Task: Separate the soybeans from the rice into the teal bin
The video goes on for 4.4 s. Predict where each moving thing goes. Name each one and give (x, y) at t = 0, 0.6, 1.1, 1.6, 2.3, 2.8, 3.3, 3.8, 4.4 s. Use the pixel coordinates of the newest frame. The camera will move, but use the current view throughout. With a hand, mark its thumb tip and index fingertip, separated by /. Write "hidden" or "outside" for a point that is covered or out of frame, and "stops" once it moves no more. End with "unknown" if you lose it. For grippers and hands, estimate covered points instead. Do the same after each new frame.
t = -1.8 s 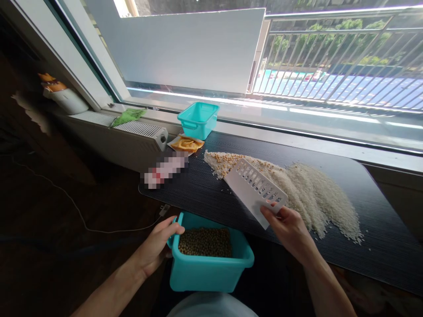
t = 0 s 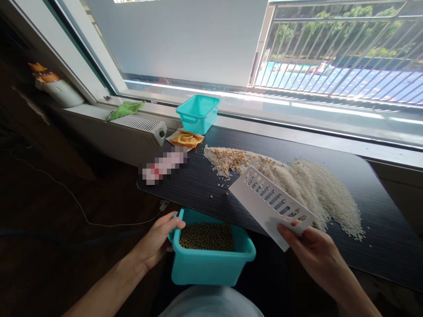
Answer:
teal bin holding soybeans: (211, 249) (205, 245) (206, 246) (207, 245) (207, 245) (206, 243) (200, 238) (191, 233) (188, 237)
white slotted plastic scraper: (270, 206) (260, 191) (256, 177) (254, 179) (258, 183) (252, 187) (256, 186) (232, 190) (243, 190)
left hand: (188, 223)/(182, 222) (183, 220)/(177, 220) (185, 221)/(180, 218) (185, 221)/(177, 220) (183, 220)/(178, 220) (181, 218)/(177, 216) (177, 215)/(171, 215) (169, 212)/(163, 212) (164, 216)/(161, 214)
right hand: (278, 227)/(275, 230) (267, 209)/(262, 212) (262, 192)/(261, 198) (260, 195)/(260, 202) (264, 199)/(263, 206) (259, 201)/(257, 203) (260, 202)/(259, 206) (239, 206)/(240, 216) (250, 208)/(249, 216)

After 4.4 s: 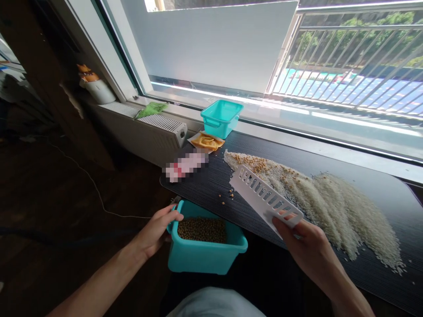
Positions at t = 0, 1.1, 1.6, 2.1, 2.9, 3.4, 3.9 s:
white slotted plastic scraper: (265, 200) (262, 213) (278, 198) (269, 198) (266, 200) (262, 196) (253, 190)
left hand: (185, 215)/(180, 213) (191, 217)/(187, 214) (191, 217)/(187, 214) (192, 217)/(187, 214) (192, 216)/(189, 214) stops
right hand: (273, 220)/(271, 227) (275, 232)/(269, 237) (282, 218)/(276, 216) (277, 215)/(272, 220) (275, 217)/(271, 223) (273, 216)/(267, 223) (265, 212)/(260, 219)

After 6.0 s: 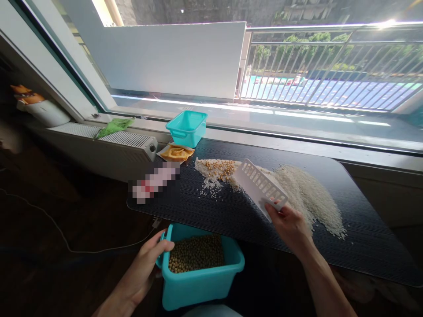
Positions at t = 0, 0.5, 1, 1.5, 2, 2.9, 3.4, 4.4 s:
teal bin holding soybeans: (200, 265) (200, 265) (206, 268) (213, 271) (212, 270) (199, 264) (199, 267) (212, 270)
white slotted plastic scraper: (260, 188) (243, 190) (248, 198) (254, 204) (259, 211) (228, 232) (241, 220) (259, 210)
right hand: (266, 203)/(262, 206) (256, 201)/(252, 203) (261, 209)/(253, 208) (266, 217)/(259, 219) (272, 226)/(264, 225) (243, 244)/(234, 248) (254, 243)/(248, 243) (270, 230)/(263, 219)

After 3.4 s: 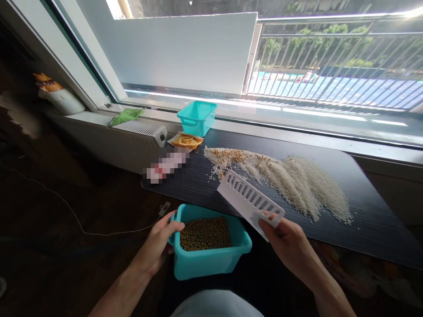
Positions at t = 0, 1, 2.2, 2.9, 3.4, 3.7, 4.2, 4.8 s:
teal bin holding soybeans: (209, 242) (221, 246) (207, 223) (203, 221) (204, 228) (206, 243) (217, 246) (218, 248)
white slotted plastic scraper: (250, 202) (267, 194) (254, 186) (256, 185) (225, 193) (245, 197) (256, 187) (246, 172)
left hand: (186, 224)/(185, 214) (197, 224)/(195, 215) (182, 210)/(181, 196) (192, 238)/(196, 236) (188, 239)/(190, 241) (188, 252)/(184, 256) (198, 252)/(193, 254) (201, 253)/(194, 255)
right hand: (262, 221)/(255, 223) (277, 212)/(271, 203) (267, 204)/(264, 194) (267, 204)/(263, 195) (245, 211)/(239, 204) (260, 214)/(254, 207) (270, 201)/(264, 196) (256, 184)/(254, 180)

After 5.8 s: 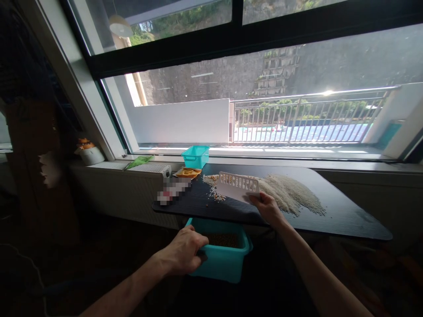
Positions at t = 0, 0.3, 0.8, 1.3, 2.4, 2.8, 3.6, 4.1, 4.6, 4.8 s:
teal bin holding soybeans: (217, 249) (213, 249) (212, 247) (212, 246) (209, 245) (196, 243) (212, 248) (226, 251) stops
white slotted plastic scraper: (237, 187) (234, 189) (234, 190) (233, 197) (232, 206) (208, 208) (249, 190) (263, 181) (253, 181) (252, 183)
left hand: (202, 257)/(196, 254) (197, 256)/(192, 252) (197, 253)/(193, 251) (198, 253)/(192, 251) (195, 253)/(190, 251) (180, 250)/(176, 250) (200, 253)/(194, 253) (214, 255)/(207, 254) stops
right hand: (247, 194)/(245, 193) (243, 195)/(242, 194) (244, 198)/(242, 197) (245, 205)/(242, 204) (245, 219)/(242, 213) (222, 213)/(217, 212) (259, 201)/(255, 200) (272, 190)/(268, 188) (262, 190)/(258, 188) (261, 193)/(258, 191)

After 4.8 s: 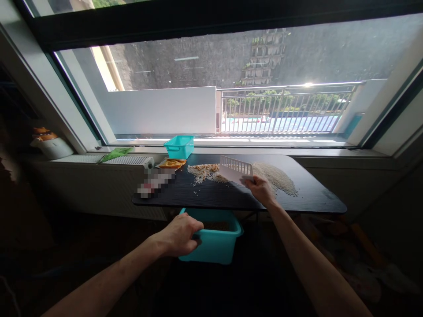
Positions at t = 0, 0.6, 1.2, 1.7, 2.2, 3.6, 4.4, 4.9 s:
white slotted plastic scraper: (236, 171) (244, 175) (245, 176) (243, 178) (242, 178) (234, 174) (242, 174) (239, 178)
right hand: (244, 179)/(241, 178) (251, 182)/(250, 182) (250, 183)/(249, 183) (249, 185)/(248, 184) (248, 185)/(248, 184) (241, 179)/(241, 178) (247, 181)/(247, 180) (246, 186)/(246, 184)

